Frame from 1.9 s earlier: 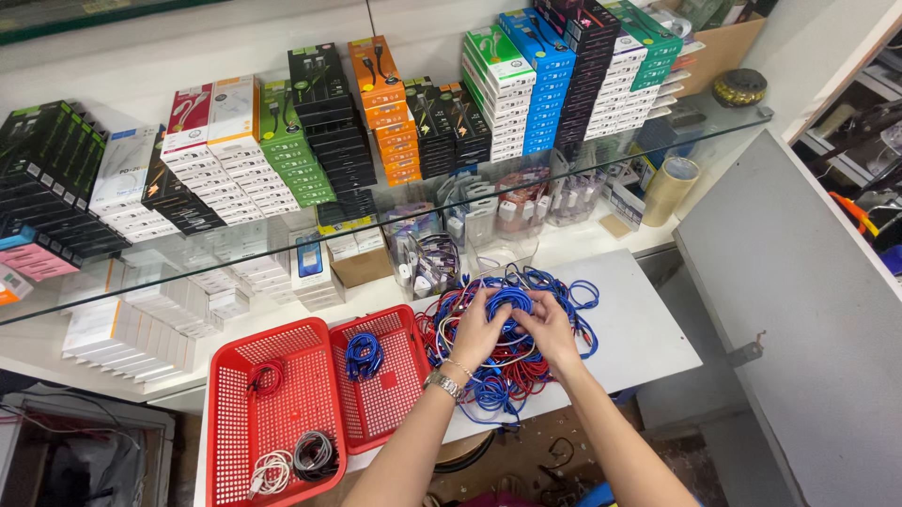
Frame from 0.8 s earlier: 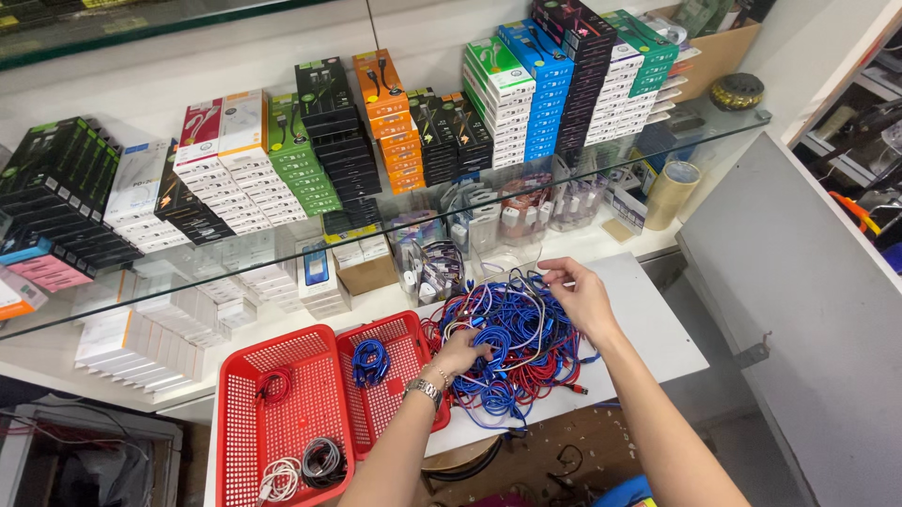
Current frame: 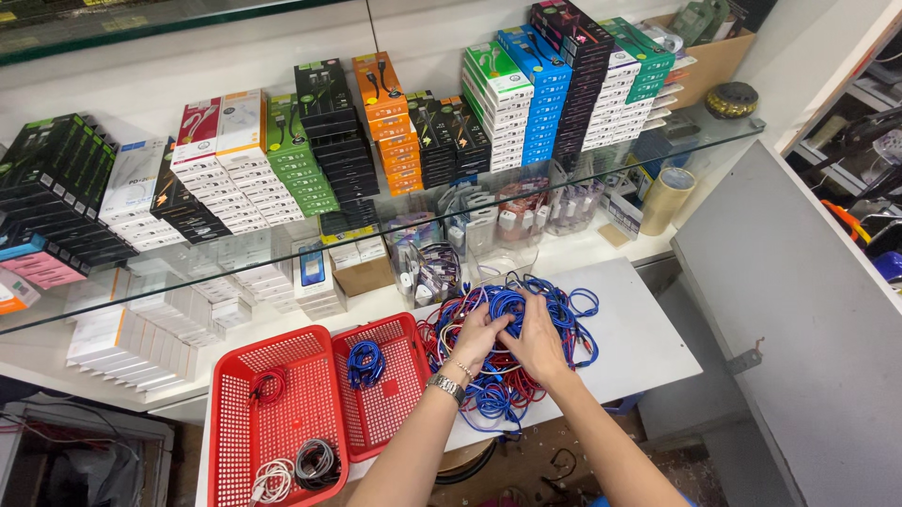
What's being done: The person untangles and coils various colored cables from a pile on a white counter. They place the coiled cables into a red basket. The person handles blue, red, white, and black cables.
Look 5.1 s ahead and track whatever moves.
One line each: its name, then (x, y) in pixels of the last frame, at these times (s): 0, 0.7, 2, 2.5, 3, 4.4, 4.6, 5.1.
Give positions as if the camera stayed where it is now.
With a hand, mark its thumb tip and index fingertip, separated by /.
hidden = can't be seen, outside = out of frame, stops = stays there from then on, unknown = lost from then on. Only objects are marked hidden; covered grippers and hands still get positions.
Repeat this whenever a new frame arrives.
blue braided cable: (506, 310) (471, 320) (390, 350) stops
lavender cable: hidden hidden hidden hidden (481, 310) (496, 304) (510, 297) (537, 271)
left hand: (507, 317)/(509, 312) (466, 318)/(461, 314) (390, 356)/(398, 357) (420, 322)/(423, 319) (461, 319)/(467, 318) (468, 297)/(460, 279) (475, 294)/(475, 283) (463, 297)/(472, 296)
right hand: (499, 332)/(520, 288) (488, 322)/(484, 306) (394, 345)/(394, 342) (453, 302)/(457, 296) (498, 337)/(502, 336) (522, 293)/(520, 296) (529, 273)/(520, 274) (623, 223)/(609, 217)

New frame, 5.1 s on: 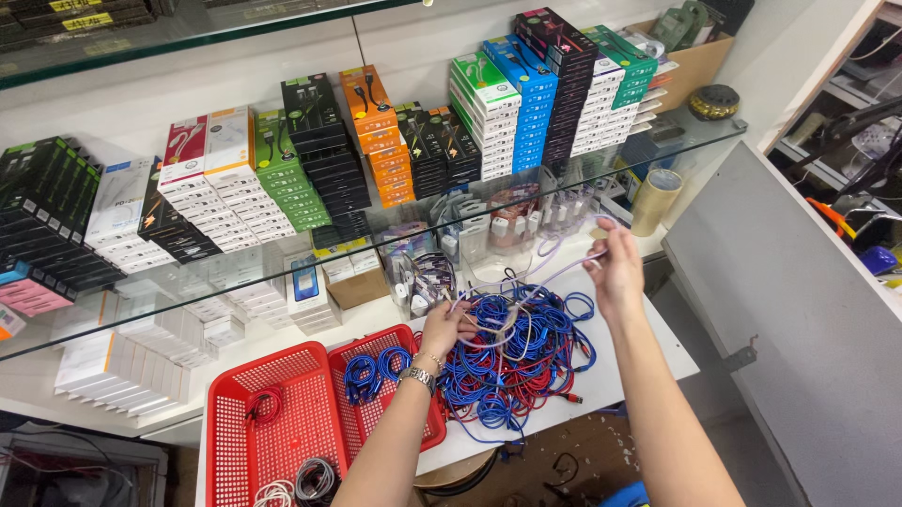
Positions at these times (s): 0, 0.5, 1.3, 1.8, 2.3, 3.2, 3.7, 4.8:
lavender cable: (533, 279) (504, 303) (497, 289) (498, 298) (484, 266) (477, 276) (442, 318) (492, 315)
left hand: (459, 307)/(468, 306) (435, 307)/(444, 307) (482, 293)/(491, 299) (480, 297)/(489, 306) (451, 291)/(476, 289) (437, 292)/(460, 288) (438, 289)/(450, 294) (476, 326)/(473, 356)
right hand: (616, 230)/(602, 224) (594, 268)/(592, 263) (525, 279)/(524, 281) (508, 305)/(505, 308) (525, 283)/(528, 285) (521, 284)/(525, 284) (442, 362)/(444, 364) (506, 307)/(505, 301)

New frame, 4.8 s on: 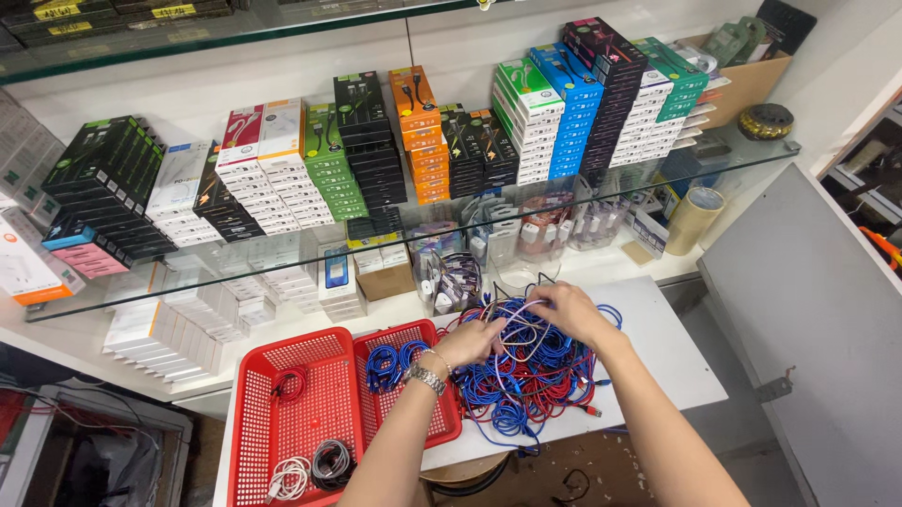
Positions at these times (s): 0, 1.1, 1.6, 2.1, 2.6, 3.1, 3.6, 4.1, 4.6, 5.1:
lavender cable: (516, 315) (516, 300) (484, 281) (523, 257) (530, 295) (487, 308) (475, 310) (506, 315) (463, 254) (506, 320)
left hand: (499, 325)/(494, 354) (485, 303)/(491, 319) (464, 285)/(476, 297) (457, 293)/(467, 305) (442, 298)/(452, 307) (462, 296)/(468, 301) (474, 293)/(487, 293) (498, 339)/(487, 344) (418, 224)/(433, 218) (492, 326)/(488, 348)
right hand: (532, 308)/(530, 303) (535, 297)/(520, 290) (509, 303)/(503, 307) (582, 233)/(577, 237) (636, 286)/(644, 285) (527, 302)/(519, 309) (488, 343)/(481, 347) (544, 294)/(540, 289) (515, 288)/(512, 281) (526, 309)/(527, 309)

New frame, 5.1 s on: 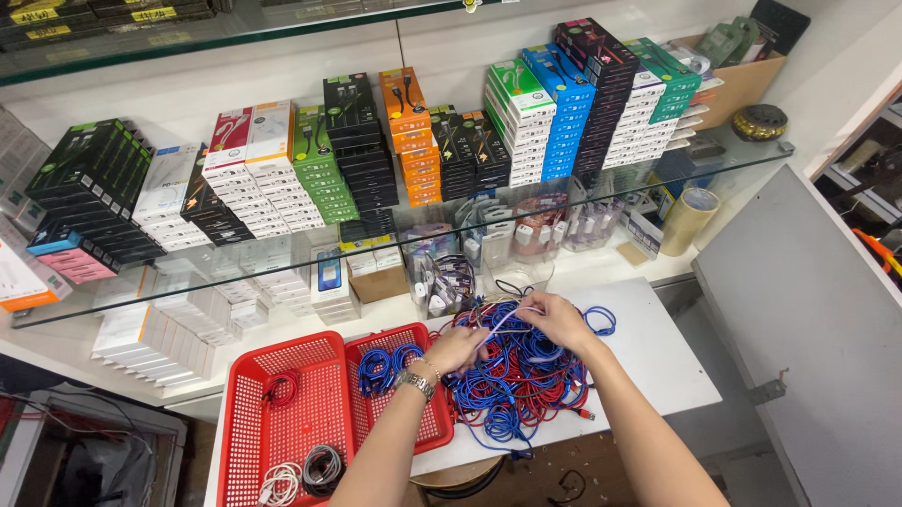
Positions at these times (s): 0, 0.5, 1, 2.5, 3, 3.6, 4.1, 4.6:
lavender cable: (500, 325) (468, 286) (494, 321) (511, 301) (504, 317) (506, 316) (500, 313) (517, 316)
left hand: (486, 332)/(482, 354) (483, 283)/(483, 288) (494, 312)/(495, 325) (510, 306)/(509, 303) (493, 315)/(489, 310) (497, 307)/(500, 309) (491, 304)/(484, 305) (510, 311)/(507, 302)
right hand: (521, 314)/(521, 315) (473, 353)/(473, 362) (498, 311)/(492, 298) (525, 291)/(517, 277) (519, 303)/(516, 296) (530, 315)/(523, 316) (523, 323)/(523, 309) (519, 314)/(519, 315)

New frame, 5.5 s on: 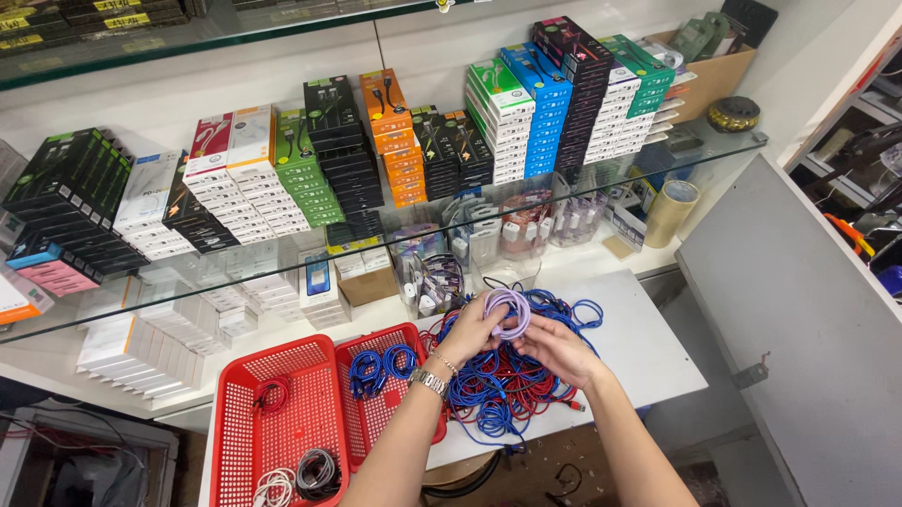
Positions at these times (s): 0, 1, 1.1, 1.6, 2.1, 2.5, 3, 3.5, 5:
lavender cable: (506, 313) (508, 309) (508, 308) (483, 311) (444, 330) (372, 360) (272, 446) (260, 485) (276, 478)
left hand: (502, 307)/(505, 304) (508, 315)/(499, 308) (509, 317)/(500, 309) (476, 311)/(479, 308) (436, 334)/(437, 320) (367, 367)/(362, 360) (265, 459)/(255, 457) (250, 494)/(247, 495) (491, 310)/(491, 307)
right hand: (526, 325)/(509, 322) (526, 312)/(524, 311) (519, 312)/(521, 310) (509, 316)/(499, 309) (464, 319)/(455, 317) (391, 343)/(384, 346) (295, 423)/(288, 422) (280, 462)/(277, 457) (545, 315)/(556, 315)

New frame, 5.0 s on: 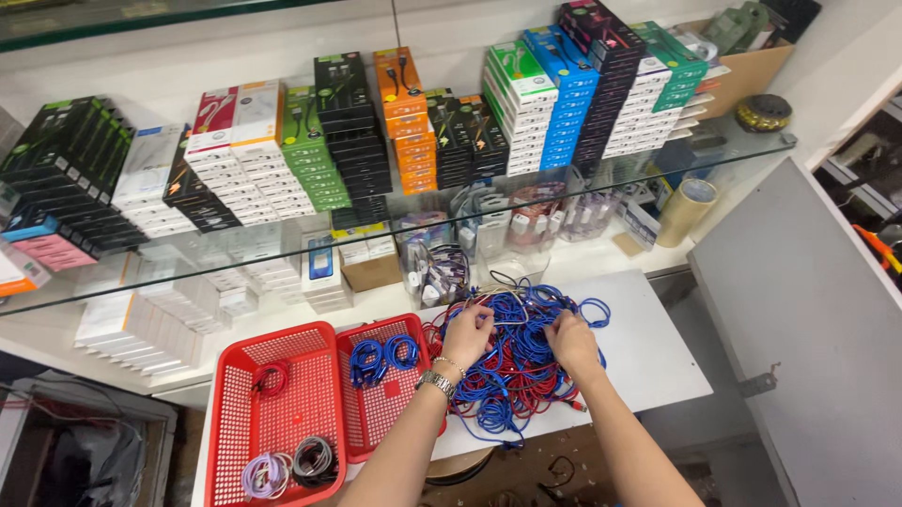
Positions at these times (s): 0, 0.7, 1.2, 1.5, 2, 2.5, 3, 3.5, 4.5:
blue braided cable: (524, 313) (517, 294) (509, 296) (521, 300) (549, 314) (492, 315) (469, 312) (500, 314) (504, 303)
left hand: (492, 319)/(492, 315) (503, 283)/(516, 291) (451, 287)/(468, 292) (423, 283)/(436, 289) (444, 285)/(458, 286) (458, 292)/(475, 295) (433, 302)/(445, 305) (509, 316)/(513, 324) (494, 305)/(500, 314)
right hand: (548, 324)/(559, 325) (539, 297)/(534, 288) (555, 287)/(550, 288) (605, 287)/(602, 296) (650, 306)/(658, 296) (526, 334)/(522, 309) (509, 308)/(513, 307) (513, 305)/(523, 299) (522, 303)/(521, 307)

